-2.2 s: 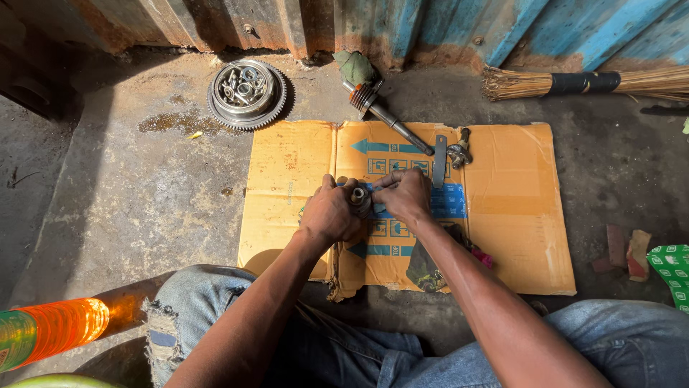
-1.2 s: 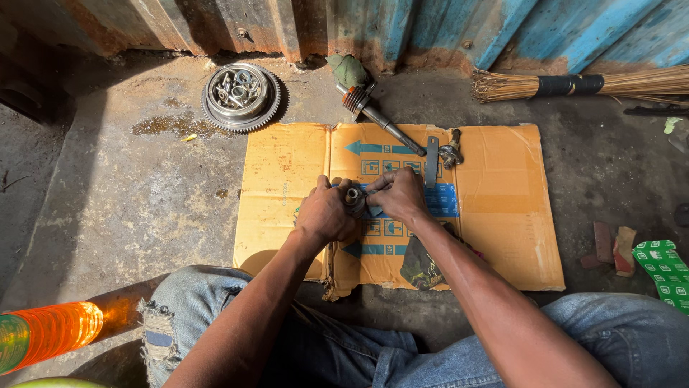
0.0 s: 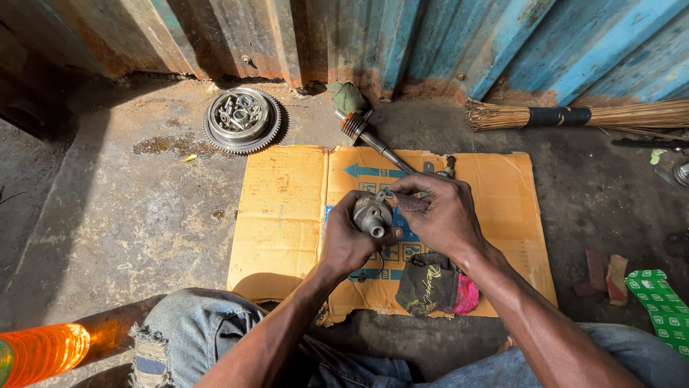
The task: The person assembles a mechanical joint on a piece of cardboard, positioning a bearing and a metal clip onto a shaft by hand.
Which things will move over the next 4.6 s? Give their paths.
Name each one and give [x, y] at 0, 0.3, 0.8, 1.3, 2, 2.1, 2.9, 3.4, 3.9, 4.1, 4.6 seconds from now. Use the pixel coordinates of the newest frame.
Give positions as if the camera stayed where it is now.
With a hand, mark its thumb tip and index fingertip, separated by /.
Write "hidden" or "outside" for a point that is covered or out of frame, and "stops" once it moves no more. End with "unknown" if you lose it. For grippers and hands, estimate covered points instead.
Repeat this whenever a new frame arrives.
small thin blue-grey clip strip: [392, 196] hidden hidden hidden hidden hidden hidden hidden hidden hidden [415, 187]
left hand: [400, 236]/[379, 207] [394, 228]/[380, 214] [387, 219]/[370, 215] [395, 219]/[368, 217] [393, 218]/[367, 216] [386, 216]/[364, 217] [383, 218]/[362, 216] [385, 218]/[362, 216] [388, 220]/[362, 216] [387, 218]/[360, 214] [407, 231]/[384, 202]
right hand: [397, 199]/[395, 187] [394, 217]/[382, 198] [387, 209]/[383, 197] [384, 215]/[381, 202] [384, 213]/[382, 200] [386, 212]/[385, 200] [389, 213]/[386, 200] [391, 210]/[387, 199] [386, 214]/[383, 202] [385, 216]/[383, 204] [422, 179]/[418, 170]

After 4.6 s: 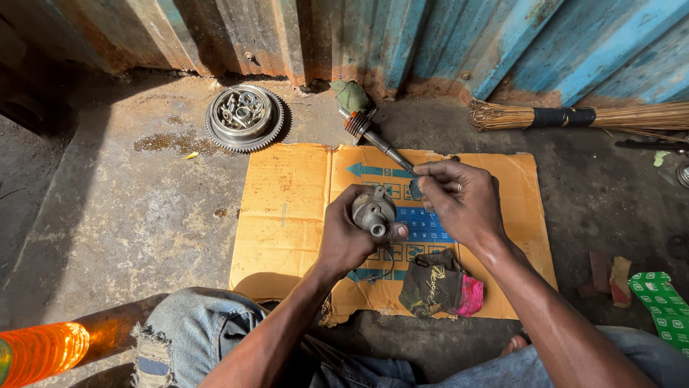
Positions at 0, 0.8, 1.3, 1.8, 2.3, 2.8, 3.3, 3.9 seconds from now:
grey metal housing with short shaft: [372, 213] [374, 229] [371, 231] [375, 239] [369, 233] [370, 239] [377, 247] [373, 247]
small thin blue-grey clip strip: [417, 189] hidden hidden hidden [401, 210] [397, 213] [394, 216] hidden
left hand: [407, 232]/[385, 203] [361, 183]/[391, 208] [364, 185]/[386, 213] [380, 192]/[398, 219] [362, 187]/[388, 216] [373, 186]/[386, 219] [381, 197]/[395, 227] [379, 194]/[384, 228]
right hand: [423, 181]/[419, 171] [396, 204]/[391, 194] [396, 210]/[393, 197] [396, 201]/[395, 197] [397, 198]/[395, 197] [394, 206]/[397, 208] [402, 206]/[400, 210] [408, 216]/[391, 218]

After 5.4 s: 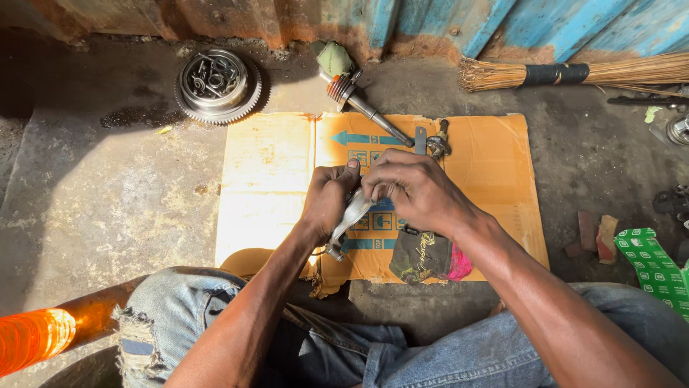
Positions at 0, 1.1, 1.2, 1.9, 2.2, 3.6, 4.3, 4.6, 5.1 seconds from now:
small thin blue-grey clip strip: hidden hidden hidden [382, 172] [379, 168] [369, 168] [379, 185] [383, 195] hidden
left hand: [355, 157]/[360, 194] [356, 158]/[368, 193] [354, 158]/[371, 190] [346, 167]/[361, 191] [346, 162]/[365, 190] [348, 162]/[362, 188] [362, 183]/[368, 207] [361, 173]/[368, 206] [359, 174]/[358, 190]
right hand: [393, 184]/[371, 190] [396, 176]/[377, 174] [393, 173]/[380, 171] [366, 181]/[365, 172] [373, 169]/[372, 166] [374, 165]/[368, 163] [377, 198]/[364, 180] [373, 208]/[365, 205] [374, 202]/[364, 204]

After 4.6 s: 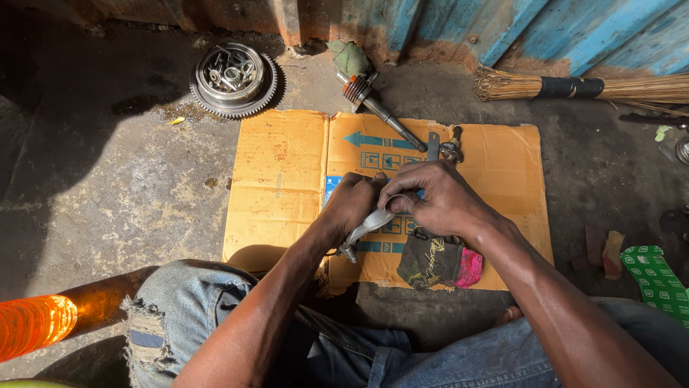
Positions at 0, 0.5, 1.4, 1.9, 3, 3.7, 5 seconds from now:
grey metal housing with short shaft: [372, 222] [373, 223] [381, 198] [383, 202] [385, 202] [389, 199] [376, 195]
small thin blue-grey clip strip: [403, 197] hidden hidden [402, 181] [398, 183] [400, 181] [405, 177]
left hand: [380, 174]/[384, 207] [378, 174]/[374, 191] [383, 209]/[387, 183] [384, 218]/[382, 198] [390, 214]/[383, 198] [393, 213]/[385, 198] [374, 192]/[383, 181]
right hand: [391, 210]/[384, 207] [393, 204]/[383, 205] [401, 184]/[395, 176] [393, 186]/[391, 183] [396, 189]/[393, 181] [393, 188]/[388, 182] [385, 187]/[395, 173]

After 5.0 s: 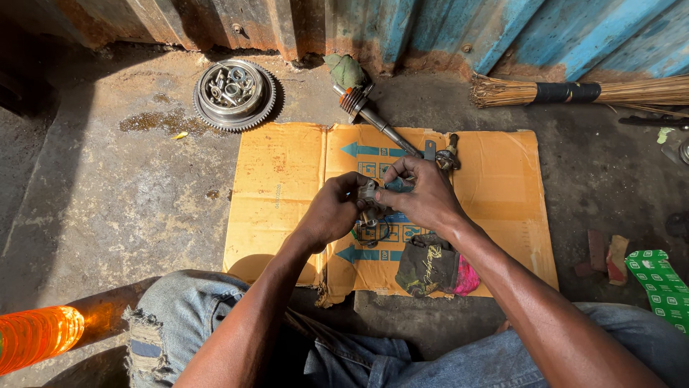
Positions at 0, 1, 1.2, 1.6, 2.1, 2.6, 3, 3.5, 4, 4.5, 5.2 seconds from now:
right hand: [376, 195]/[385, 181] [390, 193]/[383, 174] [388, 195]/[381, 185] [392, 189]/[385, 184] [389, 188]/[383, 182] [395, 183]/[387, 181] [390, 181]/[383, 177] [403, 189]/[390, 184] [397, 182]/[388, 181] [397, 187]/[390, 183] [395, 188]/[388, 185]

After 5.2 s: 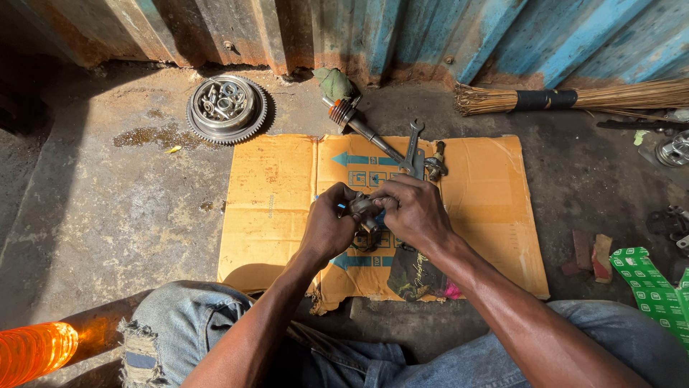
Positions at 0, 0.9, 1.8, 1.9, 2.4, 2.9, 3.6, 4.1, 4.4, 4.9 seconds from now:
small thin blue-grey clip strip: hidden hidden [375, 202] [377, 200] [378, 201] [379, 201] [382, 205] [392, 197] hidden hidden
left hand: [357, 213]/[358, 204] [366, 211]/[359, 209] [361, 219]/[353, 213] [362, 220]/[353, 213] [361, 218]/[353, 211] [366, 220]/[355, 213] [363, 226]/[354, 215] [360, 219]/[357, 211] [347, 216]/[355, 205] [343, 209]/[357, 201]
right hand: [383, 198]/[376, 195] [390, 201]/[374, 195] [375, 205]/[370, 199] [374, 208]/[374, 203] [380, 202]/[376, 199] [371, 203]/[373, 201] [378, 207]/[374, 200] [386, 197]/[382, 192] [377, 207]/[363, 203] [370, 200]/[360, 194]

